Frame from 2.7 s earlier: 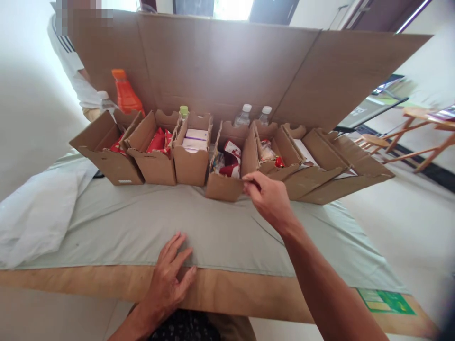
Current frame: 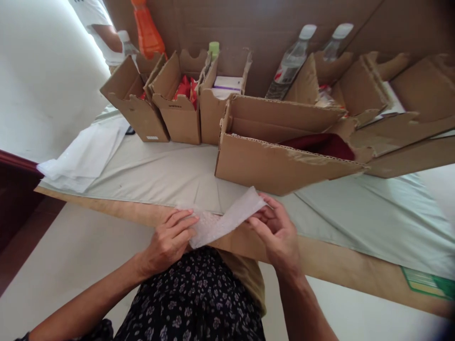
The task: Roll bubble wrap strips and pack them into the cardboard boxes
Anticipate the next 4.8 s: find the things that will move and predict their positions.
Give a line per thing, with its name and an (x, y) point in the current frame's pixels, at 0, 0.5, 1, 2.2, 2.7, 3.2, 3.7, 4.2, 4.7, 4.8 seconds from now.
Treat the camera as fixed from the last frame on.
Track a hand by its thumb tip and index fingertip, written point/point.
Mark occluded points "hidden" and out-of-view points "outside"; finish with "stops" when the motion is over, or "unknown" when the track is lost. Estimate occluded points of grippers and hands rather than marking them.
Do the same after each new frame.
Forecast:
bubble wrap strip: (222, 222) (224, 217) (234, 208) (211, 202) (195, 195) (196, 200) (196, 201) (197, 206) (197, 211) (199, 217)
left hand: (186, 230)/(196, 236) (197, 214)/(212, 221) (192, 218)/(207, 210) (177, 181)/(188, 180) (187, 236)/(196, 225) (181, 221)/(186, 212) (184, 234)/(191, 225) (186, 229)/(190, 220) (185, 225)/(190, 216) (186, 235)/(191, 225)
right hand: (250, 214)/(255, 195) (267, 224)/(258, 218) (302, 235)/(306, 217) (232, 250)/(218, 247) (203, 235)/(193, 231) (215, 221)/(214, 211) (209, 225)/(200, 226) (210, 229)/(200, 227) (210, 228)/(201, 225) (211, 227)/(201, 224)

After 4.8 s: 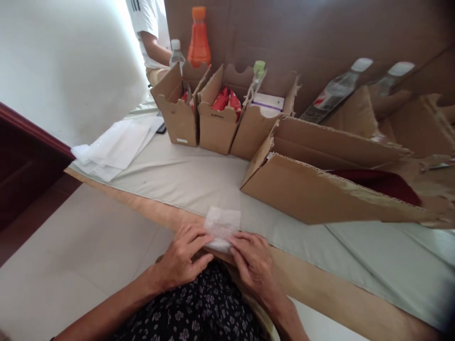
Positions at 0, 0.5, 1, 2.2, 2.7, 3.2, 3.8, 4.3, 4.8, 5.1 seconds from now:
cardboard box with dark red snack pouch: (328, 178) (328, 178) (328, 178) (330, 197) (316, 191) (316, 190) (310, 179) (360, 181) (305, 217) (346, 207)
bubble wrap strip: (222, 229) (217, 226) (250, 273) (353, 196) (312, 199) (283, 193) (302, 119) stops
left hand: (207, 246)/(214, 237) (199, 237)/(200, 224) (239, 274)/(252, 271) (259, 183)/(280, 183) (263, 183)/(281, 183) (263, 184)/(281, 186) (256, 184)/(247, 150) (278, 202)/(271, 170) (244, 225)/(240, 201) (270, 190)/(265, 163)
right hand: (234, 243)/(224, 237) (232, 237)/(226, 230) (244, 279)/(246, 245) (374, 178)/(361, 175) (354, 193)/(348, 200) (317, 191)/(312, 199) (389, 234)/(391, 213) (411, 239)/(386, 241) (347, 263)/(343, 239) (336, 268)/(361, 243)

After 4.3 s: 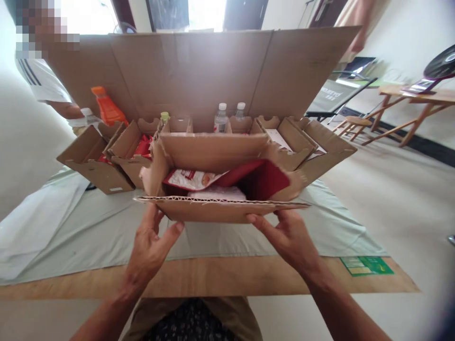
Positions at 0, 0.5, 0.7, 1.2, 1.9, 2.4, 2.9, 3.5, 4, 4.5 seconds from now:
cardboard box with dark red snack pouch: (220, 185) (207, 222) (223, 203) (218, 206) (218, 185) (211, 165) (213, 154) (209, 153) stops
cardboard box with white and purple cartons: (178, 127) (178, 127) (178, 127) (178, 127) (178, 127) (178, 127) (178, 127) (178, 127) (178, 127) (164, 153)
left hand: (180, 220)/(172, 196) (173, 249)/(169, 228) (184, 210)/(178, 189) (201, 251)/(190, 220) (207, 223)/(200, 192) (195, 192)/(194, 185) (200, 180)/(198, 177) (216, 194)/(199, 177) (181, 271)/(189, 246) (171, 265)/(180, 253)
right hand: (249, 211)/(255, 215) (238, 244)/(240, 225) (240, 250)/(250, 223) (244, 248)/(250, 217) (230, 237)/(241, 208) (228, 208)/(225, 198) (225, 212)/(220, 205) (220, 215)/(219, 195) (214, 200)/(209, 191) (181, 160)/(180, 159)

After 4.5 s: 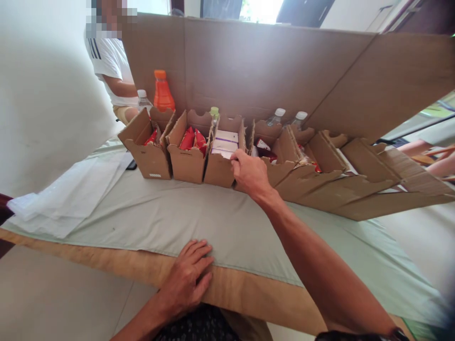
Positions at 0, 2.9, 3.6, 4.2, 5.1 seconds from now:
cardboard box with white and purple cartons: (225, 154) (279, 203) stops
folded bubble wrap sheet: hidden (171, 289) (256, 269) (252, 267) (253, 266)
left hand: (205, 272)/(215, 261) (154, 274)/(150, 274) (221, 266)/(233, 257) (227, 293)/(237, 269) (218, 268)/(224, 253)
right hand: (233, 164)/(229, 161) (305, 266)/(307, 241) (291, 272)/(289, 252) (296, 291)/(280, 273) (292, 271)/(282, 269)

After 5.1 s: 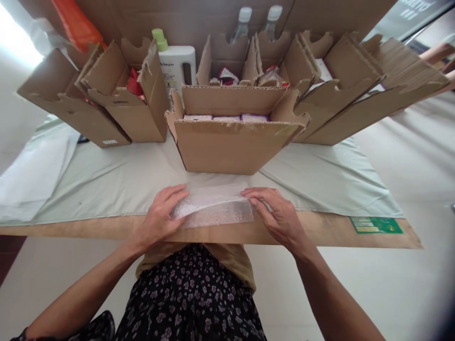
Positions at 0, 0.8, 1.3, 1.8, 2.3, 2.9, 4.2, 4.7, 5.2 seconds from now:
folded bubble wrap sheet: (215, 202) (202, 231) (203, 207) (202, 206) (200, 205) (202, 207) (251, 114) (236, 104) (233, 121)
left hand: (185, 211)/(189, 197) (178, 252)/(178, 241) (169, 211)/(166, 216) (182, 216)/(188, 214) (183, 216)/(190, 212) (167, 201)/(165, 198) (158, 159)/(161, 112) (196, 100)/(185, 117) unknown
right hand: (250, 197)/(242, 198) (245, 245)/(236, 248) (231, 190)/(230, 186) (213, 219)/(201, 213) (218, 216)/(209, 215) (229, 199)/(231, 197) (306, 162)/(319, 115) (284, 110)/(272, 120) (280, 120)/(265, 126)

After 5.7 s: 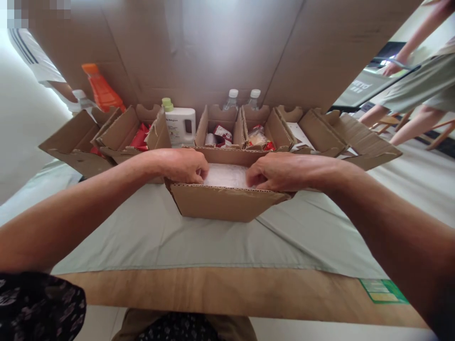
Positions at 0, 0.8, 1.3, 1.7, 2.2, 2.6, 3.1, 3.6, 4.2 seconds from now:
cardboard box with white and purple cartons: (226, 189) (222, 188) (233, 170) (202, 224) (158, 209) (154, 205) (165, 189) (178, 152) (182, 145)
folded bubble wrap sheet: (226, 175) (153, 203) stops
left hand: (197, 182)/(197, 186) (179, 201)/(169, 173) (176, 221)/(159, 180) (165, 268)/(149, 235) (163, 289)/(125, 258) (174, 293)/(137, 260) (187, 272)/(162, 238) (189, 205)/(177, 176) (153, 225)/(153, 207)

